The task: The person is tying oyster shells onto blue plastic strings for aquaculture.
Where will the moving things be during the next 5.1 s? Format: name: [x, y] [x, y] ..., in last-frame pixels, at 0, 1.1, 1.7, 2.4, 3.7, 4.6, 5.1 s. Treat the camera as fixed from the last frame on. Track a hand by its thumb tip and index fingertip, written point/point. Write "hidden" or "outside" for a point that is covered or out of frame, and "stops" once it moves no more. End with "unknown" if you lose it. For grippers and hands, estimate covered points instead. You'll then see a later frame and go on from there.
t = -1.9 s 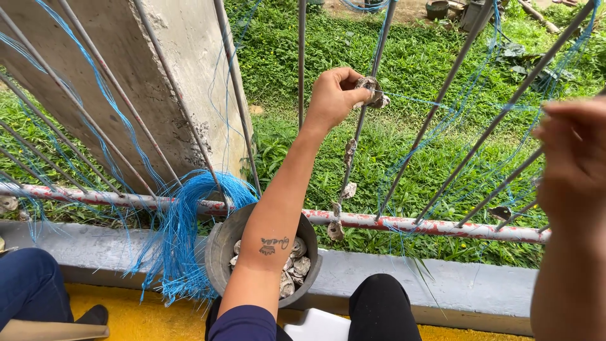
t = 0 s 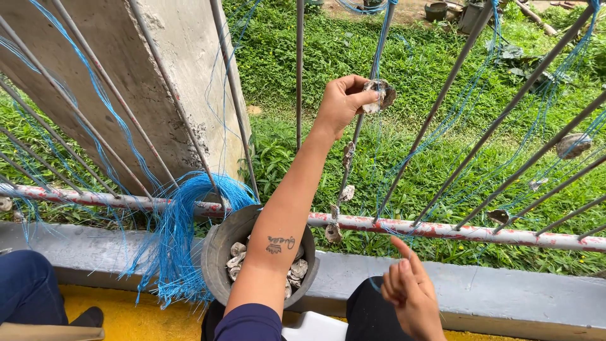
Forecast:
oval oyster shell: hidden hidden hidden hidden [275, 208] [360, 130] [363, 138]
blue plastic string: [381, 180] hidden [373, 185] [382, 182] [380, 183] [386, 161] [379, 149]
left hand: [377, 95]/[376, 88] [384, 97]/[384, 89] [376, 98]/[381, 79] [280, 227]/[272, 219] [271, 207]/[271, 201] [346, 141]/[358, 136] [349, 147]/[356, 138]

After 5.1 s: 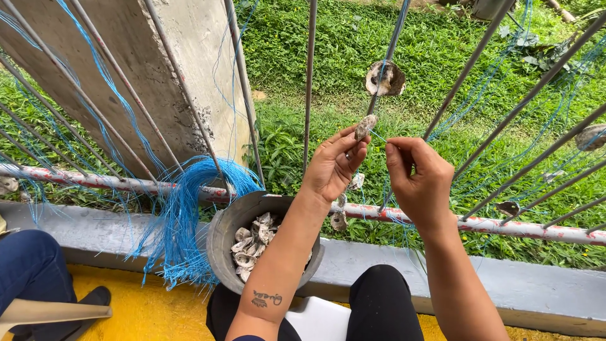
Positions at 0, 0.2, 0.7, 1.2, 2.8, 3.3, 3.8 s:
oval oyster shell: [365, 127] [374, 137] [382, 170] [367, 183] [360, 162] [360, 161] [361, 156]
blue plastic string: [382, 138] [381, 140] [365, 160] [362, 178] hidden [376, 143] [375, 138]
left hand: [351, 136]/[359, 128] [357, 141]/[365, 130] [373, 168]/[377, 147] [382, 191]/[380, 170] [372, 160]/[372, 154] stops
right hand: [389, 145]/[391, 141] [385, 146]/[387, 141] [372, 170]/[376, 157] [371, 183]/[372, 175] unknown

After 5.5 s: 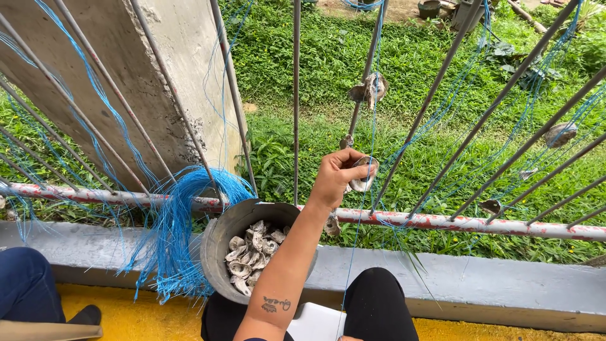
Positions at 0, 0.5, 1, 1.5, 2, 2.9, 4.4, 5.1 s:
oval oyster shell: [364, 174] [363, 174] [355, 139] stops
small pale oyster shell: hidden hidden hidden hidden hidden [307, 179] [342, 186] [343, 185]
blue plastic string: hidden hidden [352, 220] [360, 215] [354, 218] [365, 227] [368, 192] [360, 190]
left hand: [368, 169]/[368, 162] [368, 170]/[368, 163] [326, 184]/[323, 166] [285, 244]/[281, 235] [276, 243]/[277, 233] [302, 187]/[304, 158] [338, 183]/[350, 187] [342, 185]/[351, 190]

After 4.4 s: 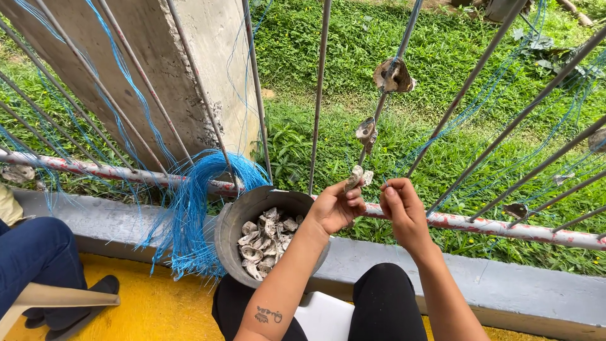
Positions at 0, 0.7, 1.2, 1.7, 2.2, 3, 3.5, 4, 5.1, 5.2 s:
small pale oyster shell: [353, 181] [354, 180] [361, 188] [380, 200] [367, 208] [350, 205] [359, 207] [354, 212] [357, 217] [358, 217]
blue plastic string: [381, 189] [372, 187] [379, 189] [368, 197] [362, 205] [381, 233] [388, 239] [375, 224] [374, 200] [374, 200]
left hand: [349, 178]/[361, 182] [353, 181]/[363, 186] [355, 182]/[360, 184] [367, 192]/[369, 191] [377, 212]/[376, 196] [356, 205]/[352, 197] [367, 210]/[362, 195] [362, 213]/[353, 210] [365, 221]/[355, 215] [366, 221]/[356, 215]
right hand: [389, 191]/[383, 191] [376, 190]/[377, 185] [380, 194]/[384, 179] [371, 202]/[371, 193] [365, 213]/[362, 206] outside outside [542, 332]/[545, 308] [385, 201]/[375, 194] [382, 204]/[372, 198]

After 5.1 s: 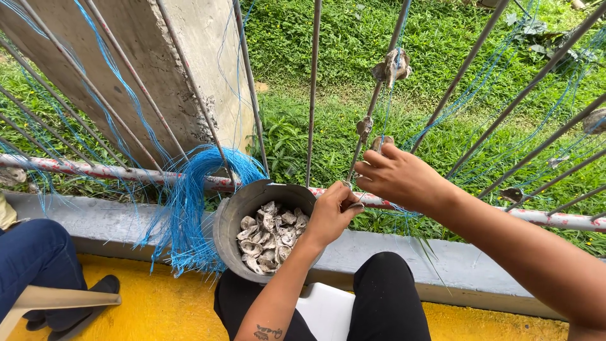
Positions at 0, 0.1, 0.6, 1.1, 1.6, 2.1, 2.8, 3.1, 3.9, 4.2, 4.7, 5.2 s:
small pale oyster shell: [354, 206] [355, 206] [357, 201] [368, 213] [376, 224] [359, 205] [346, 149] stops
small gray oyster shell: hidden hidden hidden hidden hidden hidden hidden hidden hidden [306, 180] [322, 174] [331, 174]
blue plastic string: [370, 188] [370, 187] [358, 218] [360, 229] [367, 238] [356, 237] [356, 225] [357, 222] [363, 207] [368, 202] [363, 194] [348, 187]
left hand: [361, 209]/[352, 204] [363, 209]/[352, 204] [363, 205]/[354, 200] [374, 212]/[363, 209] [380, 222]/[372, 217] [365, 205]/[357, 197] [279, 223]/[276, 212] [283, 219]/[283, 211] [291, 208]/[287, 208] [296, 178]/[303, 177] [311, 173]/[319, 162] [317, 177]/[335, 177]
right hand: [381, 188]/[371, 182] [378, 191]/[368, 186] outside/[326, 332] [328, 340]/outside [338, 333]/outside [358, 302]/[352, 312] [361, 288]/[355, 298] [360, 283]/[354, 294] [376, 271]/[370, 280] [386, 251]/[378, 257] [370, 215]/[365, 211] [351, 190]/[353, 185]

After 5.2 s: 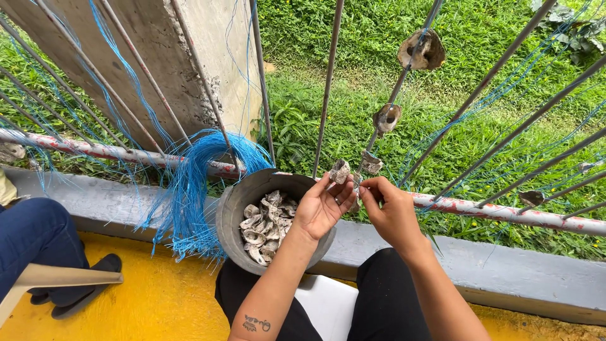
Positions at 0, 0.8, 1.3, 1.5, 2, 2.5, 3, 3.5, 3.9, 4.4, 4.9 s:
small pale oyster shell: [370, 162] [370, 162] [370, 162] [370, 162] [370, 162] [370, 162] [370, 162] [370, 162] [370, 162] [362, 198] [398, 212]
small gray oyster shell: [340, 171] [351, 192] [342, 223] [342, 239] [347, 239] [344, 245] [341, 253] [343, 223] [345, 211] stops
blue plastic string: [358, 187] [341, 194] [356, 196] [359, 197] [358, 216] [356, 226] [354, 234] [357, 203] [361, 196] [358, 196] [365, 194]
left hand: [325, 174]/[344, 175] [336, 191]/[342, 187] [349, 231]/[352, 208] [355, 240]/[355, 221] [356, 240]/[347, 232] [354, 248]/[347, 235] [352, 255]/[345, 248] [357, 224]/[348, 215] [357, 213]/[349, 203] [358, 206]/[351, 197] [360, 208]/[356, 197]
right hand: [361, 190]/[364, 185] [341, 203]/[349, 184] [340, 231]/[340, 225] [340, 240]/[339, 235] [344, 290]/[344, 284] [340, 318]/[336, 317] [383, 271]/[378, 266] [374, 206]/[358, 191] [369, 200]/[361, 189] [362, 193]/[351, 183] [357, 213]/[354, 207]

